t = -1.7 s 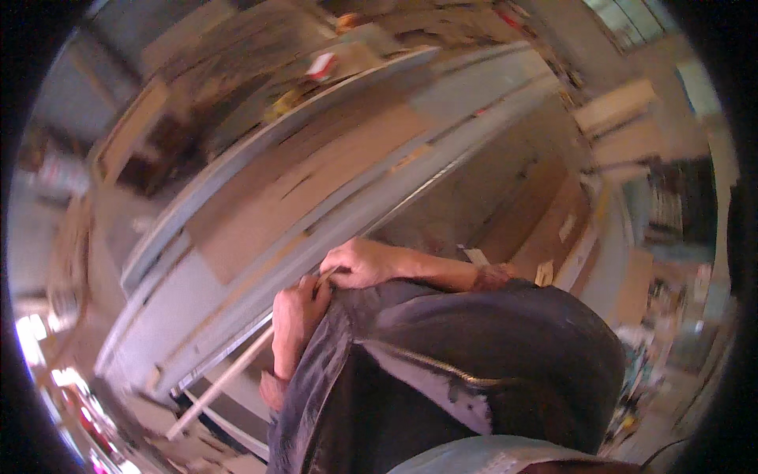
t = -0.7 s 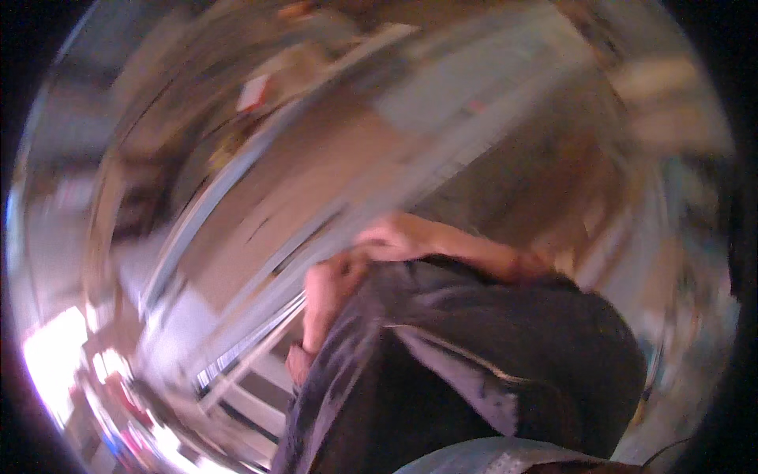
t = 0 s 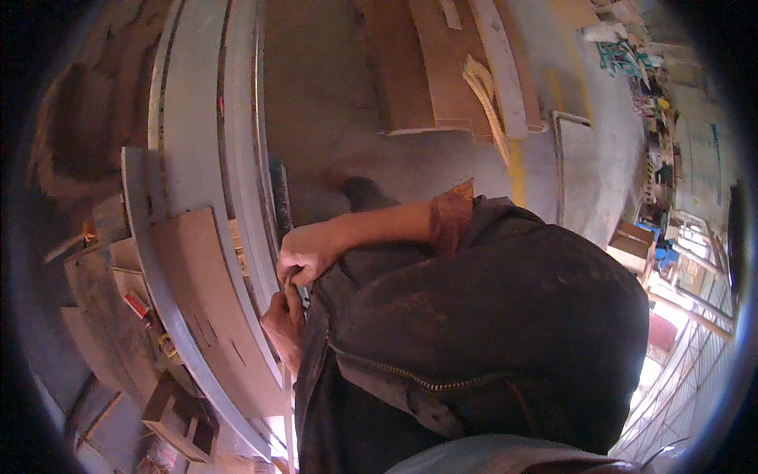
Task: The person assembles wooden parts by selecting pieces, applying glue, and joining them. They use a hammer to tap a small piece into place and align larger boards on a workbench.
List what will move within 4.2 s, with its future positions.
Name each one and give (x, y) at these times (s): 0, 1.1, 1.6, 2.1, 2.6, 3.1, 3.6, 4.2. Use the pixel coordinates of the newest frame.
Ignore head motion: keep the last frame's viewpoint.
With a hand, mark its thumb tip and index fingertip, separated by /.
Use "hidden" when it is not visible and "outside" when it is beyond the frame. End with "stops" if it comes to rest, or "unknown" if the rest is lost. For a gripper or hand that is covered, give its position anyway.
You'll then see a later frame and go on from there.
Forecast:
long thin wooden strip: (289, 379) (340, 369) (273, 157) (250, 8) outside outside outside outside
left hand: (290, 287)/(293, 301) (307, 276)/(312, 284) (269, 123)/(277, 142) outside/(253, 10) outside outside outside outside
right hand: (300, 286)/(290, 285) (313, 271)/(301, 276) (273, 106)/(249, 88) outside outside outside outside (176, 22)/(176, 19)

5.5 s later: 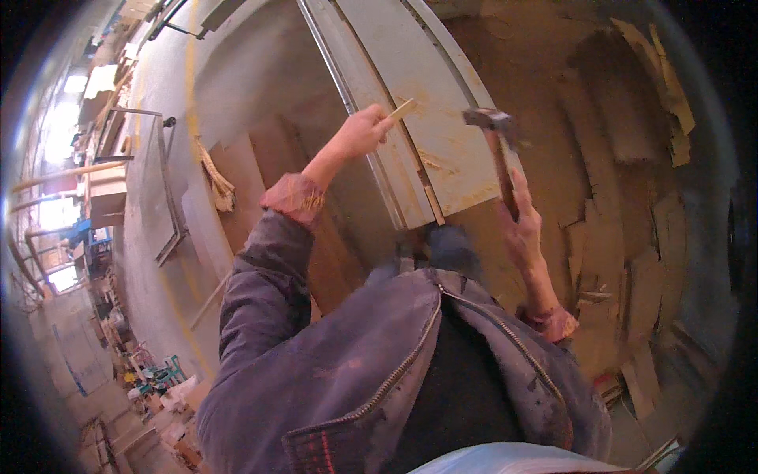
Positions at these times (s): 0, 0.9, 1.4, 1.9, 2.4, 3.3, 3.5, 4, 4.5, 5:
long thin wooden strip: (355, 140) (254, 145) (262, 117) (264, 107) (257, 93) (224, 70) (215, 53) (212, 36) (201, 5) outside
wooden-handled hammer: (500, 160) (405, 91) (407, 54) (438, 68) (443, 107) (424, 92) (424, 92) (424, 92) (424, 92) hidden
left hand: (390, 123)/(383, 129) (388, 101)/(375, 101) (388, 97)/(379, 96) (387, 95)/(381, 94) (372, 91)/(367, 84) (274, 40)/(270, 32) (269, 11)/(262, 9) outside outside outside
right hand: (500, 203)/(512, 172) (445, 150)/(442, 121) (437, 130)/(441, 99) (438, 129)/(458, 101) (435, 138)/(459, 116) (307, 27)/(315, 14) outside outside outside outside

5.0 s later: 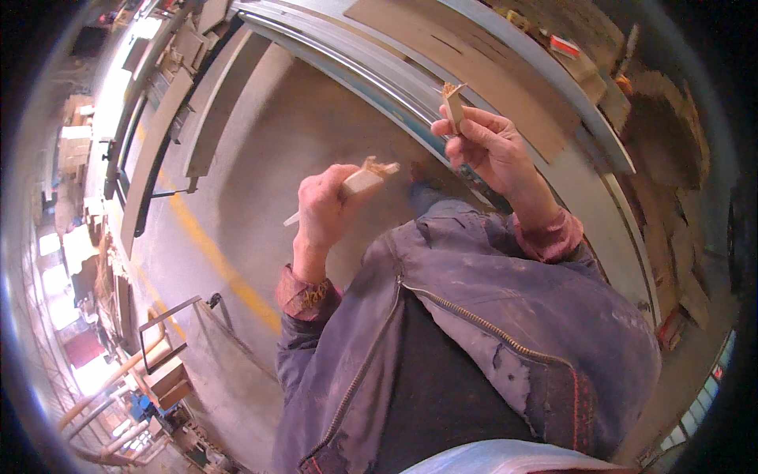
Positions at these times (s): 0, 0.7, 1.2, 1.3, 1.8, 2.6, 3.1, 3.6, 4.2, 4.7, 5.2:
long thin wooden strip: (343, 190) (314, 80) (272, 26) (268, 24) (237, 10) outside outside stops
short splintered wood piece: (454, 109) (371, 60) (352, 14) (349, 7) outside outside outside outside outside outside outside
left hand: (375, 185)/(356, 175) (350, 63)/(337, 39) (320, 33)/(329, 18) (288, 26)/(290, 14) outside outside outside outside outside outside outside
right hand: (469, 114)/(443, 113) (375, 65)/(372, 59) (330, 34)/(337, 31) (312, 42)/(314, 28) outside outside outside outside outside outside outside

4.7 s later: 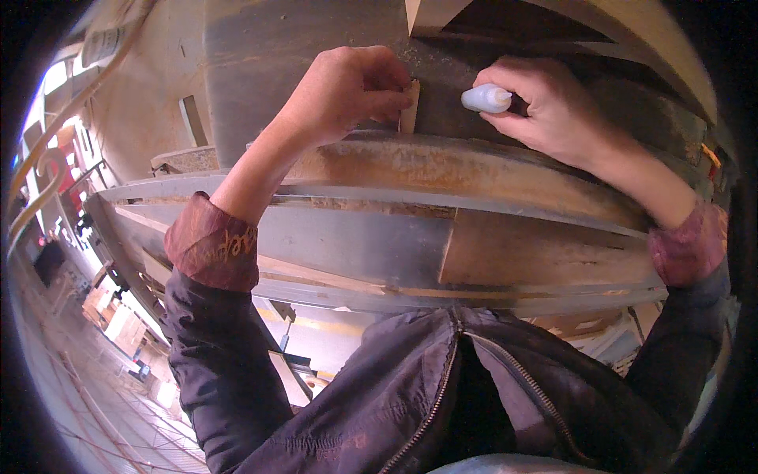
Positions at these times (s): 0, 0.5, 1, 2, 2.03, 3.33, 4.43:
short splintered wood piece: (410, 107) (409, 108) (408, 108) (383, 101) (383, 101) (412, 100) (408, 109)
small white glue bottle: (486, 98) (482, 98) (474, 101) (465, 104) (466, 105) (492, 99) (489, 87)
left hand: (404, 101)/(400, 87) (407, 109)/(395, 99) (408, 108)/(402, 92) (379, 106)/(363, 95) (380, 105)/(364, 95) (419, 97)/(396, 97) (404, 109)/(401, 100)
right hand: (490, 114)/(483, 95) (486, 113)/(480, 92) (481, 118)/(475, 96) (478, 119)/(483, 105) (478, 119)/(483, 105) (501, 114)/(498, 94) (504, 107)/(493, 80)

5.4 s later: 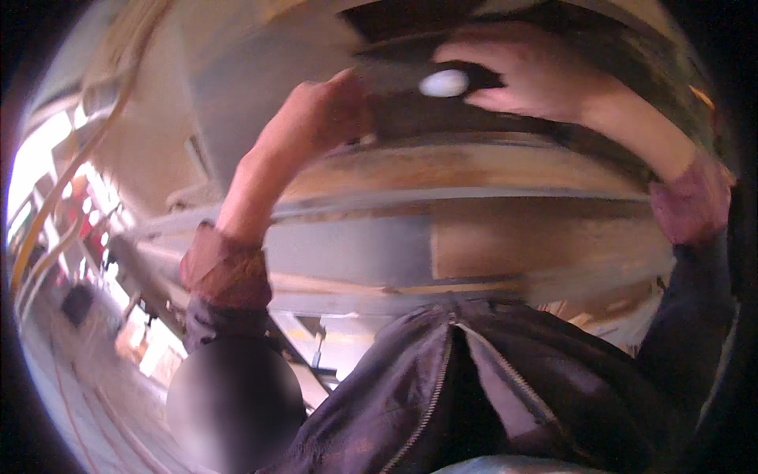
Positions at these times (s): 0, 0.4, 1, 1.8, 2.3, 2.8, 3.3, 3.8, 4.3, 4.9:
short splintered wood piece: (366, 116) (339, 126) (329, 124) (364, 111) (361, 117) stops
red and white cigarette pack: hidden (723, 199) (680, 160) (706, 154) (528, 205) (489, 309) (463, 352) (471, 365) (456, 372) (435, 367)
left hand: (355, 110)/(350, 105) (341, 113)/(331, 115) (331, 116)/(327, 115) (366, 103)/(345, 101) (487, 284)/(433, 152) (462, 356)/(448, 297) (405, 371)/(424, 356) (424, 377)/(429, 361) (432, 384)/(434, 374) (429, 382)/(431, 372)

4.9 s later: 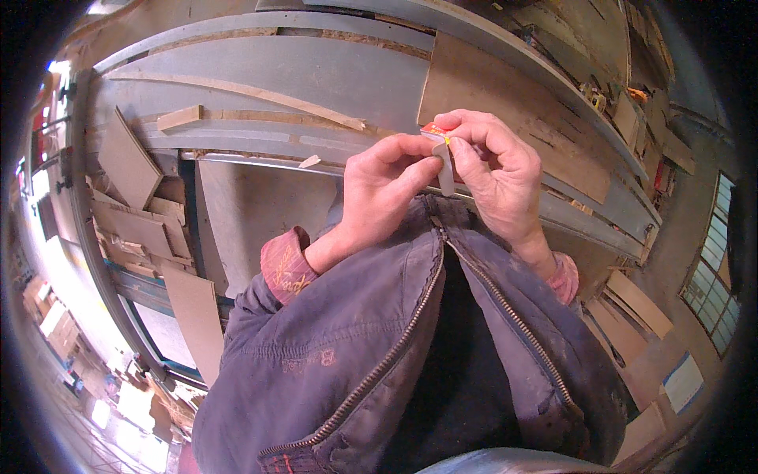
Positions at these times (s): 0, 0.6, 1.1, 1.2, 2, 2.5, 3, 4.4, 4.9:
long thin wooden strip: (237, 88) (237, 88) (237, 88) (237, 88) (237, 88) (237, 88) (237, 88) (186, 88) (138, 290)
red and white cigarette pack: (441, 142) (451, 142) (456, 134) (460, 135) hidden hidden hidden hidden hidden
long brown fiberboard panel: (194, 315) (194, 315) (194, 315) (194, 315) (194, 315) (194, 315) (194, 315) (249, 355) (228, 371)
left hand: (433, 162)/(436, 148) (422, 137)/(430, 129) (422, 128)/(426, 120) (427, 128)/(432, 120) (169, 169)/(169, 178) (216, 221)/(215, 223) (227, 335)/(237, 330) (259, 392)/(254, 377) (241, 407)/(238, 394)
right hand: (455, 140)/(448, 134) (465, 137)/(459, 119) (457, 171)/(454, 139) (462, 170)/(458, 136) (587, 25)/(588, 10) (436, 130)/(417, 111) (371, 239)/(353, 226) (202, 99)/(212, 79) (152, 269)/(123, 265)

